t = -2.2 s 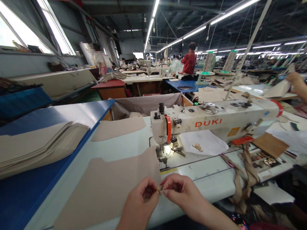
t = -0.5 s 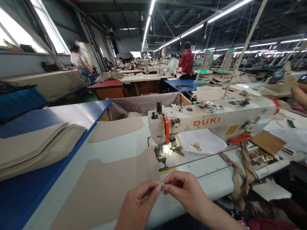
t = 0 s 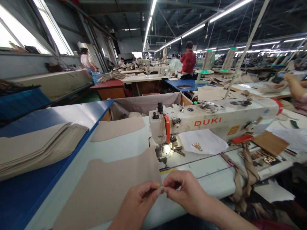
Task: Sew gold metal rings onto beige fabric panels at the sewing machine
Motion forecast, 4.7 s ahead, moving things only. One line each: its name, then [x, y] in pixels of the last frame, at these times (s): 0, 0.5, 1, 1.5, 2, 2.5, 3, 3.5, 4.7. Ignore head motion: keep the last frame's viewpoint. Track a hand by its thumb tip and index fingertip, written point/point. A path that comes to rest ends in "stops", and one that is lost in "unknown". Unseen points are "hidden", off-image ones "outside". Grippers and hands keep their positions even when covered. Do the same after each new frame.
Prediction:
beige fabric panel: [114, 190] [113, 195] [113, 204] [116, 199] [116, 197] [117, 195] [116, 194] [118, 193] [122, 190]
gold metal ring: [161, 190] [162, 173] [151, 163] [155, 161] hidden hidden hidden hidden hidden
short beige fabric strip: [163, 189] [166, 172] [155, 163] [157, 161] [158, 162] [158, 162] [158, 164] [159, 163] [161, 157]
left hand: [162, 191]/[165, 195] [151, 168]/[152, 155] [151, 170]/[152, 161] [155, 163]/[157, 165] [155, 163]/[157, 165] [156, 163]/[158, 165] [156, 163]/[158, 165] [157, 163]/[159, 165] [160, 160]/[162, 160]
right hand: [166, 192]/[164, 196] [169, 175]/[168, 176] [158, 165]/[157, 166] [159, 164]/[158, 166] [166, 173]/[163, 175] [161, 187]/[163, 185] [160, 185]/[160, 186] [160, 185]/[161, 185] [162, 169]/[163, 168]

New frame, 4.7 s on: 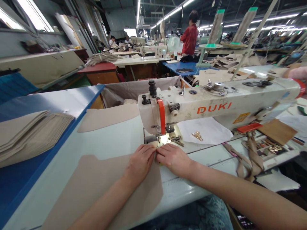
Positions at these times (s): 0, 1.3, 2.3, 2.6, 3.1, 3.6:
beige fabric panel: [109, 188] [121, 174] [120, 174] stops
short beige fabric strip: [156, 149] [160, 141] hidden hidden hidden hidden
left hand: [155, 152]/[158, 151] [159, 142]/[161, 142] [157, 148]/[160, 142] [157, 147]/[160, 143] stops
right hand: [157, 161]/[159, 160] [162, 150]/[162, 150] [161, 155]/[160, 154] stops

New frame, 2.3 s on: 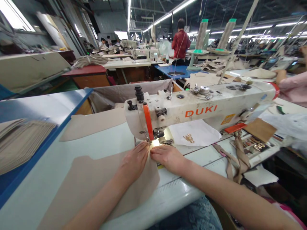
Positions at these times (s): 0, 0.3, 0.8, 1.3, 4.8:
beige fabric panel: [106, 187] [106, 188] [106, 187] [106, 188] [89, 126]
beige fabric panel: [6, 128] [6, 128] [6, 128] [6, 128] [67, 216]
left hand: [148, 154]/[151, 147] [148, 153]/[152, 148] [148, 152]/[152, 147] [148, 150]/[152, 146] [142, 192]/[144, 187]
right hand: [152, 161]/[152, 160] [153, 161]/[152, 160] [153, 160]/[152, 159] [153, 159]/[152, 158] [137, 198]/[130, 192]

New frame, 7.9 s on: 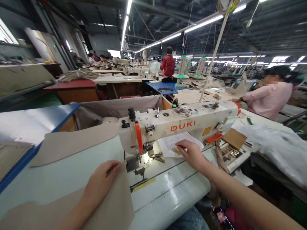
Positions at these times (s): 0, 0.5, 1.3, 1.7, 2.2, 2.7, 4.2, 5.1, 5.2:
short beige fabric strip: hidden hidden [145, 187] [140, 193] [132, 196] [126, 204] [132, 211] [135, 211] [138, 208]
gold metal ring: hidden hidden [148, 185] [143, 192] [134, 199] [129, 205] [133, 214] [134, 214] [134, 212]
left hand: [120, 165]/[121, 166] [122, 169]/[122, 169] [142, 194]/[148, 186] [139, 198]/[146, 194] [131, 201]/[134, 202] [129, 207]/[131, 202] [131, 215]/[127, 213] [131, 214]/[131, 217] [129, 205]/[129, 204]
right hand: [177, 149]/[173, 149] [177, 149]/[175, 152] [148, 185]/[149, 180] [145, 193]/[143, 189] [138, 199]/[133, 199] [127, 207]/[133, 202] [137, 211]/[137, 217] [142, 213]/[137, 220] [146, 209]/[142, 216]

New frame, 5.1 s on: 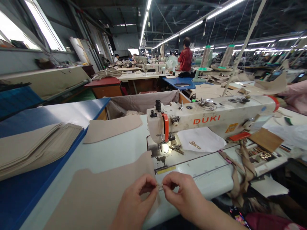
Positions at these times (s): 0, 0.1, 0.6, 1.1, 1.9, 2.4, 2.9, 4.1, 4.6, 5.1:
beige fabric panel: [102, 197] [102, 197] [111, 195] [114, 199] [115, 199] [116, 198] [115, 197] [117, 195] [115, 197] [123, 184]
short beige fabric strip: [160, 187] [162, 185] [161, 168] [157, 161] [159, 161] [160, 162] [161, 162] [161, 162] [159, 161] [162, 152]
gold metal ring: [160, 188] [160, 187] [157, 168] hidden hidden hidden hidden hidden hidden hidden
left hand: [158, 188]/[157, 190] [156, 181]/[155, 181] [154, 169]/[155, 158] [156, 163]/[158, 166] [157, 161]/[159, 165] [158, 161]/[159, 165] [158, 162]/[160, 164] [159, 162]/[161, 164] [158, 163]/[161, 164] [161, 153]/[163, 154]
right hand: [166, 190]/[162, 194] [169, 187]/[166, 192] [166, 169]/[164, 170] [161, 164]/[160, 165] [164, 164]/[162, 166] [164, 170]/[164, 170] [161, 180]/[163, 178] [161, 178]/[162, 179] [160, 171]/[160, 170] [163, 162]/[164, 162]

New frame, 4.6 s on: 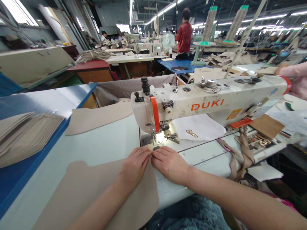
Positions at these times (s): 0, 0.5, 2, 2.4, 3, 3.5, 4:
beige fabric panel: [102, 193] [110, 181] [111, 178] [109, 178] [111, 178] [111, 178] [106, 190]
short beige fabric strip: [152, 152] [155, 142] [154, 141] hidden hidden hidden hidden
left hand: [150, 155]/[153, 155] [154, 144]/[156, 144] [151, 144]/[155, 141] [149, 145]/[155, 143] [151, 144]/[155, 142] [151, 144]/[155, 142] [148, 153]/[151, 150]
right hand: [153, 163]/[153, 162] [156, 152]/[157, 153] [156, 153]/[157, 153] [156, 152]/[157, 152] [156, 151]/[157, 150] [156, 151]/[157, 151] [153, 163]/[153, 162]

